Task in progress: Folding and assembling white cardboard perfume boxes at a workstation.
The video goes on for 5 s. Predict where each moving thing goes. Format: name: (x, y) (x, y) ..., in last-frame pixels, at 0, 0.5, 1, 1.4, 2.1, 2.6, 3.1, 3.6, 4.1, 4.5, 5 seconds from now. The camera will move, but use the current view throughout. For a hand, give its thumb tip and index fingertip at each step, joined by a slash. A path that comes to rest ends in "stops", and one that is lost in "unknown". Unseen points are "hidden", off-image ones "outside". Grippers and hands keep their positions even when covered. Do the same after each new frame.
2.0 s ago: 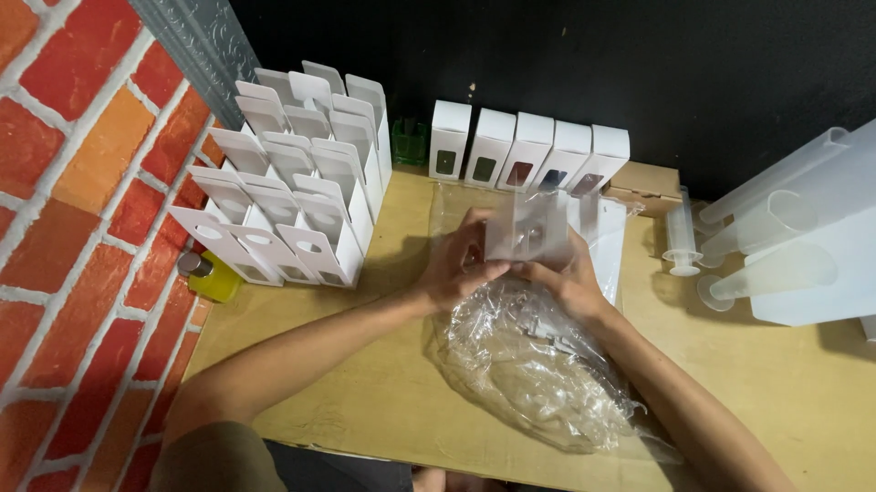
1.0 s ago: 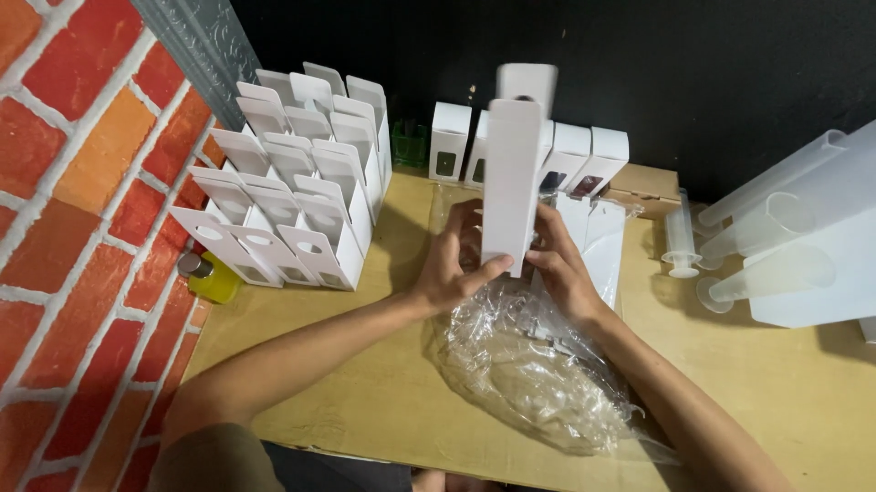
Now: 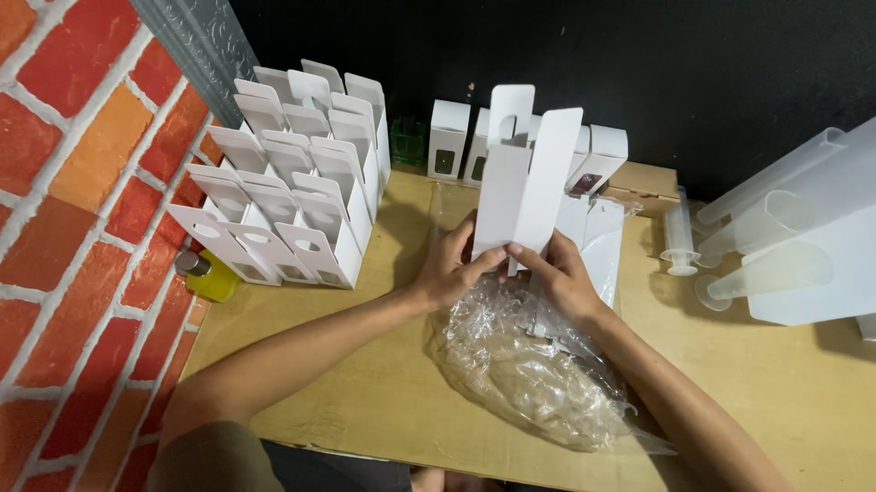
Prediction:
white cardboard perfume box with window: (520, 191) (514, 202) (496, 229) (494, 229) (502, 231) (498, 240) (498, 241) (510, 229) (506, 229) (505, 231) (512, 220)
left hand: (514, 253)/(506, 245) (474, 256)/(483, 241) (486, 276)/(503, 236) (500, 263)/(511, 238) (511, 254)/(489, 270) (505, 227)/(491, 254) (515, 237)/(492, 254) (503, 248)/(493, 262) (502, 246)/(491, 260) (497, 235)/(487, 259) (483, 222)/(499, 195)
right hand: (505, 249)/(500, 237) (503, 250)/(500, 253) (510, 268)/(498, 271) (512, 260)/(490, 242) (496, 276)/(506, 290) (486, 283)/(503, 302) (494, 274)/(513, 301) (500, 262)/(515, 292) (492, 260)/(504, 293) (505, 252)/(518, 294) (532, 249)/(531, 286)

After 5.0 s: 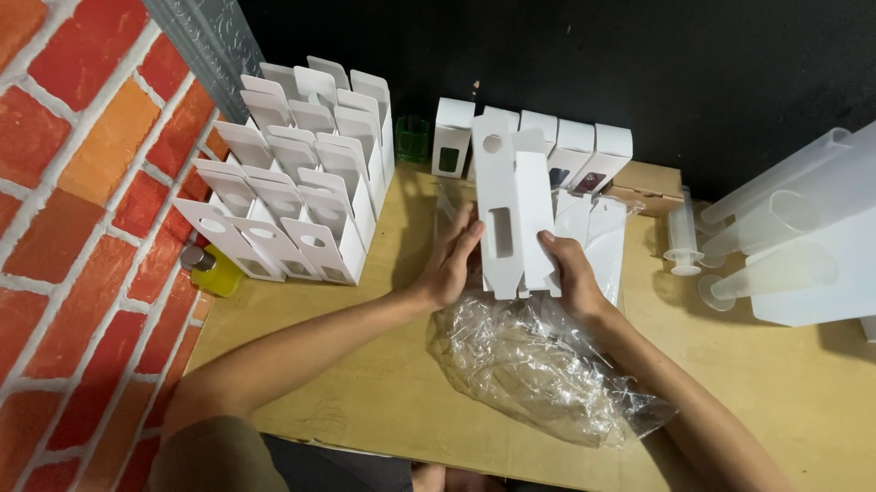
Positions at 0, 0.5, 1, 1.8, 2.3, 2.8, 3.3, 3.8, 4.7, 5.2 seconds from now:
white cardboard perfume box with window: (516, 219) (524, 230) (525, 236) (565, 200) (565, 198) (584, 188) (568, 185) (590, 238) (581, 264) (580, 268)
left hand: (487, 221)/(503, 194) (473, 299)/(510, 257) (477, 339)/(509, 227) (505, 300)/(583, 163) (540, 264)/(572, 138) (520, 250)/(547, 117) (558, 243)/(534, 112) (558, 278)/(583, 224) (553, 317)/(593, 237) (557, 306)/(590, 217)
right hand: (535, 248)/(534, 285) (549, 272)/(537, 304) (557, 283)/(555, 310) (594, 218)/(586, 300) (602, 220)/(601, 197) (606, 198)/(631, 184) (559, 247)/(619, 180) (601, 278)/(654, 203) (589, 299)/(637, 244) (595, 282)/(624, 257)

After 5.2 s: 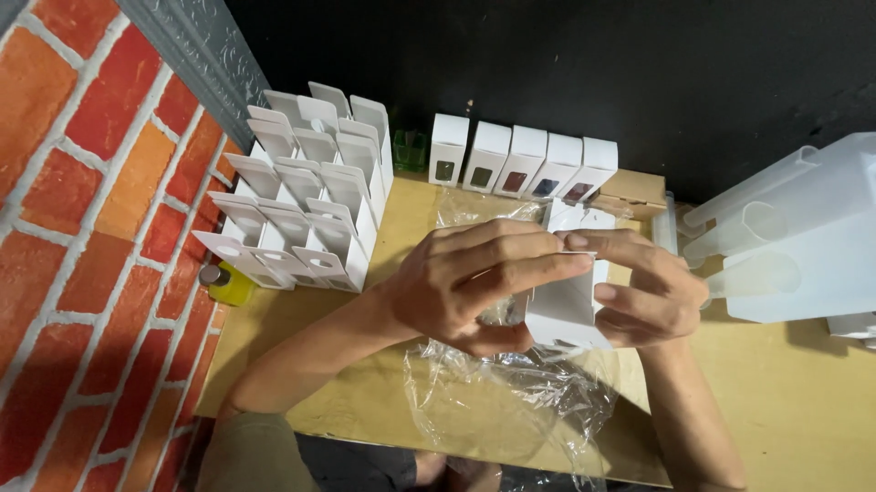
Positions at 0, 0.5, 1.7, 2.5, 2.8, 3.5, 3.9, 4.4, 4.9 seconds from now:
white cardboard perfume box with window: (561, 301) (559, 266) (550, 265) (550, 257) (551, 257) (567, 272) (566, 258) (559, 250) (554, 240)
left hand: (541, 336)/(568, 266) (550, 349)/(577, 317) (527, 387)/(581, 355) (534, 370)/(580, 345) (540, 335)/(576, 327) (539, 287)/(569, 251) (537, 271)/(540, 251) (532, 255)/(529, 247) (528, 247)/(538, 225)
right hand: (575, 306)/(599, 289) (596, 333)/(601, 313) (585, 374)/(596, 302) (577, 341)/(591, 298) (587, 346)/(595, 293) (584, 288)/(607, 265) (584, 274)/(595, 258) (565, 258)/(590, 248) (557, 250)/(582, 234)

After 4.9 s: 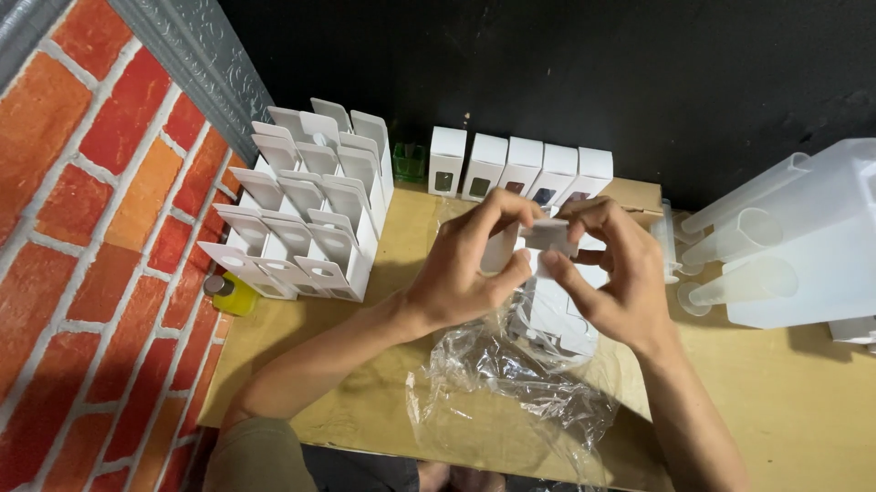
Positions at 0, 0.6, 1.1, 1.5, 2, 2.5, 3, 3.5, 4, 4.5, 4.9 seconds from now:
white cardboard perfume box with window: (546, 246) (547, 256) (545, 253) (543, 260) (534, 256) (536, 255) (531, 258) (531, 262) (534, 254) stops
left hand: (522, 254)/(530, 232) (515, 288)/(541, 253) (530, 290)/(541, 265) (521, 310)/(544, 268) (525, 308)/(540, 262) (525, 298)/(549, 265) (511, 294)/(537, 259) (509, 296)/(528, 271) (522, 294)/(511, 278) (520, 292)/(513, 274) (515, 286)/(526, 264)
right hand: (550, 256)/(574, 241) (552, 302)/(573, 273) (545, 264)/(543, 289) (543, 306)/(563, 278) (531, 303)/(565, 257) (536, 299)/(550, 249) (522, 300)/(544, 275) (523, 305)/(548, 281) (527, 297)/(547, 273) stops

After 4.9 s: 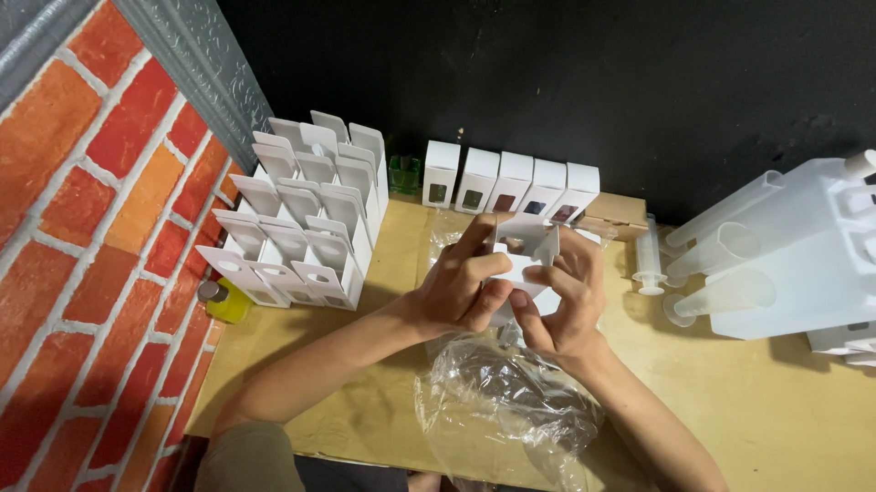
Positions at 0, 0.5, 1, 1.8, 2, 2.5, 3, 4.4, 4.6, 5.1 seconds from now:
white cardboard perfume box with window: (524, 254) (523, 256) (523, 256) (517, 255) (518, 254) (517, 255) (514, 244) (512, 284) stops
left hand: (505, 286)/(516, 266) (520, 298)/(541, 261) (517, 299)/(541, 275) (514, 293)/(533, 259) (513, 294)/(533, 263) (517, 291)/(537, 258) (517, 278)/(507, 254) (537, 317)/(543, 259) stops
right hand: (521, 294)/(538, 269) (523, 298)/(568, 246) (518, 298)/(566, 245) (515, 295)/(544, 240) (519, 296)/(544, 244) (511, 297)/(564, 233) (510, 271)/(540, 233) (516, 318)/(527, 275) (514, 318)/(521, 276) (516, 314)/(530, 280)

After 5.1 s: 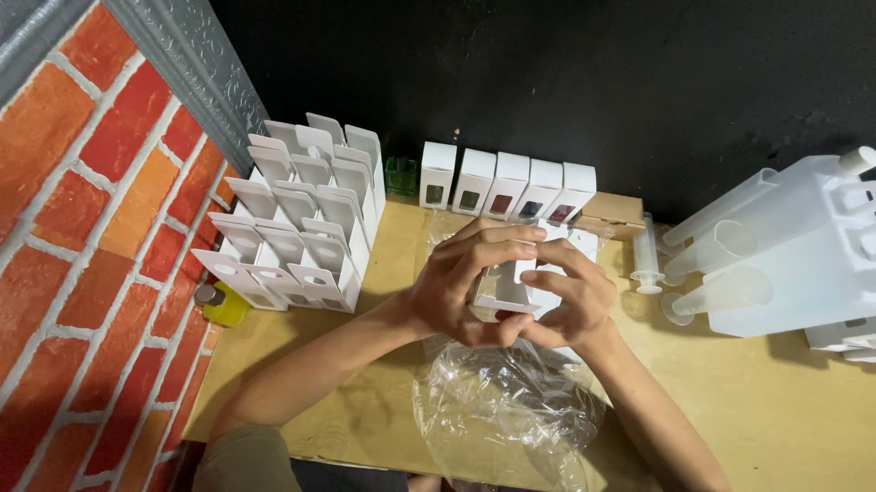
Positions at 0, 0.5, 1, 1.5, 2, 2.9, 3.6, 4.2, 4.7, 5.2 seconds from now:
right hand: (513, 315)/(527, 280) (512, 317)/(534, 287) (514, 317)/(531, 283) (512, 321)/(525, 281) (512, 320)/(526, 280) (510, 319)/(518, 276) (517, 320)/(542, 270) (515, 321)/(541, 271) (513, 319)/(529, 273) (511, 320)/(532, 273)

